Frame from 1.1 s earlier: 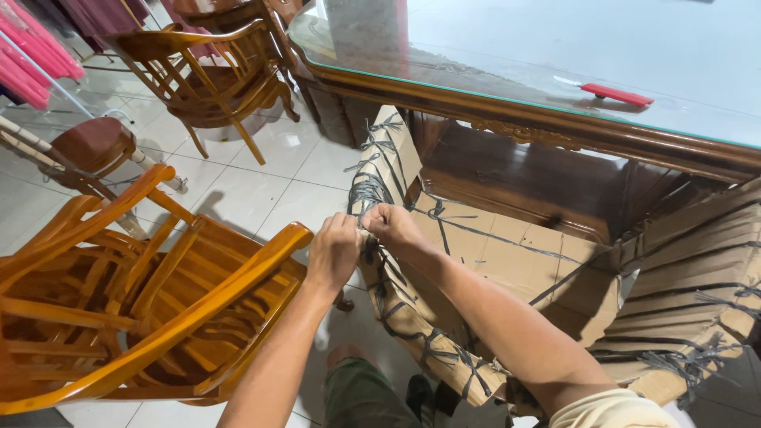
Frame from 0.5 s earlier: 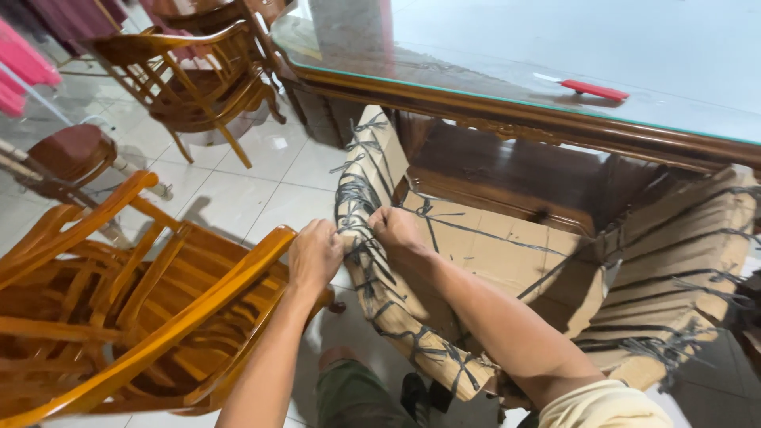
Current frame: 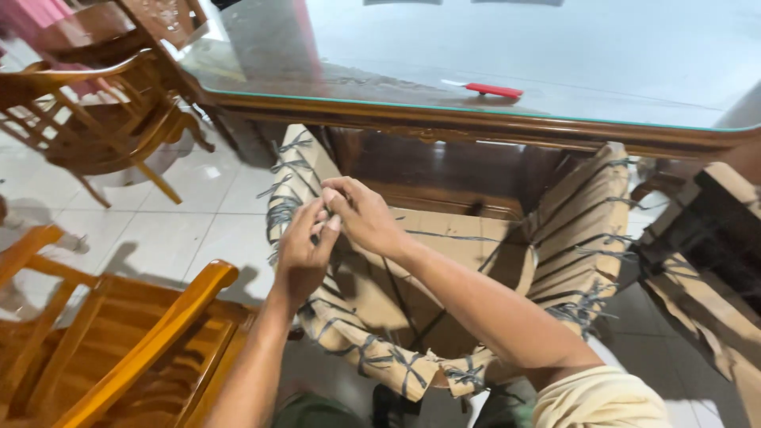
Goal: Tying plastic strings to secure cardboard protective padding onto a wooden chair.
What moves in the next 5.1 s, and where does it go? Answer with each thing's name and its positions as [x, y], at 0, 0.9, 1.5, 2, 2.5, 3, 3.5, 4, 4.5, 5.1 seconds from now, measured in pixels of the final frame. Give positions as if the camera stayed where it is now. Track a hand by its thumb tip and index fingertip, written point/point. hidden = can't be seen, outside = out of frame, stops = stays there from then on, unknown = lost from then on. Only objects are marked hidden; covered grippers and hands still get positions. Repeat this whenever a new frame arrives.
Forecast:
black plastic string: hidden hidden hidden hidden hidden hidden hidden [263, 166] [367, 156] [435, 150]
left hand: [340, 221]/[331, 197] [429, 190]/[444, 182] [419, 173]/[443, 180] [421, 172]/[443, 177] [427, 184]/[443, 180] [428, 184]/[419, 167] [313, 191]/[312, 187] [284, 192]/[284, 190] [359, 155]/[361, 159] [384, 155]/[387, 168]
right hand: [330, 198]/[326, 187] [405, 200]/[403, 215] [397, 181]/[391, 199] [398, 211]/[398, 194] [404, 202]/[402, 204] [398, 189]/[401, 206] [405, 207]/[412, 196] [410, 207]/[416, 199] [408, 194]/[413, 158] [500, 147]/[497, 157]

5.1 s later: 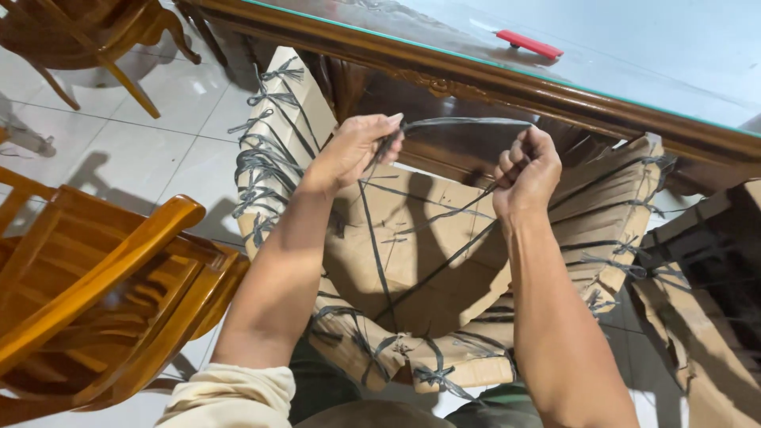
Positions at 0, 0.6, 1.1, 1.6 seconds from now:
black plastic string: [458, 120] [461, 130] [400, 159] [404, 169]
left hand: [399, 117]/[400, 133] [397, 126]/[399, 137] [401, 117]/[413, 120] [398, 120]/[409, 120]
right hand: [533, 130]/[527, 141] [545, 140]/[542, 152] [478, 161]/[490, 133] [407, 216]/[399, 212]

